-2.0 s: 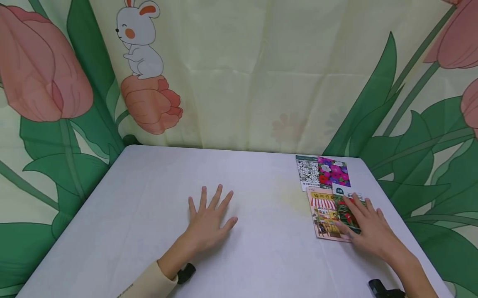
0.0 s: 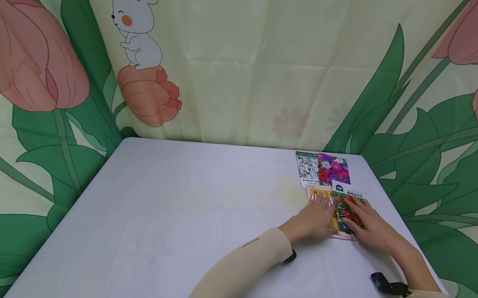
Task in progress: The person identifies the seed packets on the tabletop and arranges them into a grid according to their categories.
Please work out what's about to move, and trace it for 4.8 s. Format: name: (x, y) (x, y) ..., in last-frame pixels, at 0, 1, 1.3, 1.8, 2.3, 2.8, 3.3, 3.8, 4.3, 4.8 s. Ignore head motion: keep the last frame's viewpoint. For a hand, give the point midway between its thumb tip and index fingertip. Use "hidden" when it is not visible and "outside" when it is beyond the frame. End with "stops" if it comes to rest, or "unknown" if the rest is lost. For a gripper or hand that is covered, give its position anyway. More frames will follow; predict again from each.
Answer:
pink seed packet with striped awning design: (329, 213) (319, 216) (307, 217) (290, 219) (274, 220) (262, 223) (250, 228) (237, 233) (226, 237) (218, 238)
left hand: (341, 220) (330, 227) (318, 228) (300, 231) (284, 232) (273, 236) (260, 242) (246, 247) (236, 250) (227, 251)

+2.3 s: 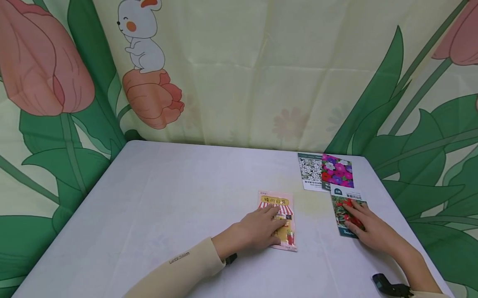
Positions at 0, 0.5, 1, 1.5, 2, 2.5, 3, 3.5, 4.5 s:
pink seed packet with striped awning design: (276, 221) (265, 224) (252, 229) (240, 234) (228, 238) (220, 239) (210, 237) (206, 236) (206, 236)
left hand: (286, 233) (276, 238) (262, 243) (249, 248) (238, 251) (229, 252) (216, 250) (212, 250) (212, 250)

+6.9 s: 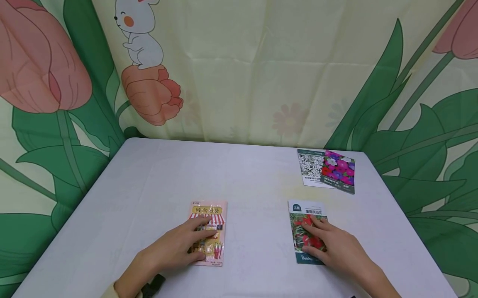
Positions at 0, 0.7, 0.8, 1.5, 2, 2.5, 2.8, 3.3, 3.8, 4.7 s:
red flower seed packet: (310, 232) (300, 236) (298, 236) (290, 236) (286, 236) (285, 235) (283, 235) stops
right hand: (304, 240) (293, 244) (292, 244) (284, 245) (281, 244) (279, 243) (277, 243) (274, 244) stops

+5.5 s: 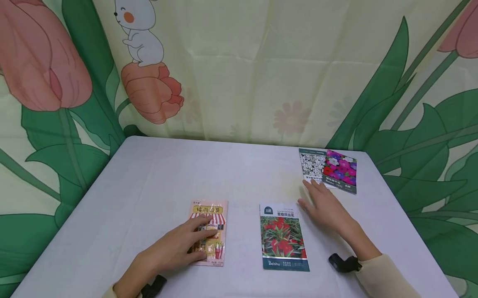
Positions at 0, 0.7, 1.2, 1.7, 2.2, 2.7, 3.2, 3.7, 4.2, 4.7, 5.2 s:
white flower seed packet: (314, 166) (314, 166) (311, 166) (302, 168) (295, 169) (294, 169) (287, 170) (281, 170) (274, 170) (268, 170) (262, 170)
right hand: (303, 192) (310, 174) (305, 175) (295, 176) (291, 175) (297, 177) (289, 178) (281, 179) (274, 179) (267, 180) (261, 179)

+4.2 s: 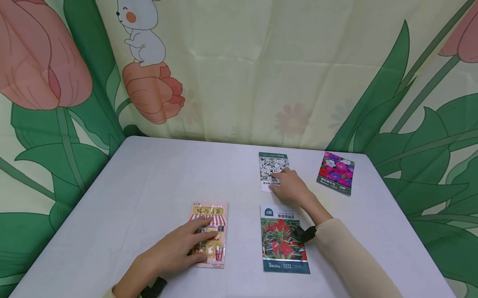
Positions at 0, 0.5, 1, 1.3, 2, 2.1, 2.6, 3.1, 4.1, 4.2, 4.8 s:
white flower seed packet: (275, 171) (269, 171) (263, 171) (258, 171) (247, 172) (246, 172) (237, 172) (230, 171) (218, 169) stops
right hand: (274, 181) (268, 181) (262, 181) (256, 181) (245, 181) (243, 182) (234, 182) (227, 181) (215, 179) stops

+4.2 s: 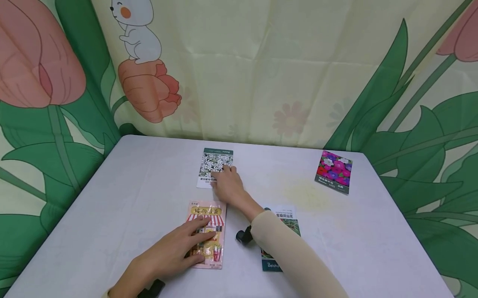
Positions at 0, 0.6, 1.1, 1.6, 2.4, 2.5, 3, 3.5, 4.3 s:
purple and pink flower seed packet: (334, 171) (334, 171) (334, 171) (334, 171) (334, 171) (334, 171) (334, 171) (334, 171) (320, 171)
right hand: (213, 178) (211, 177) (216, 170) (262, 160) (331, 172) (336, 174) (331, 175) (330, 177) (317, 179)

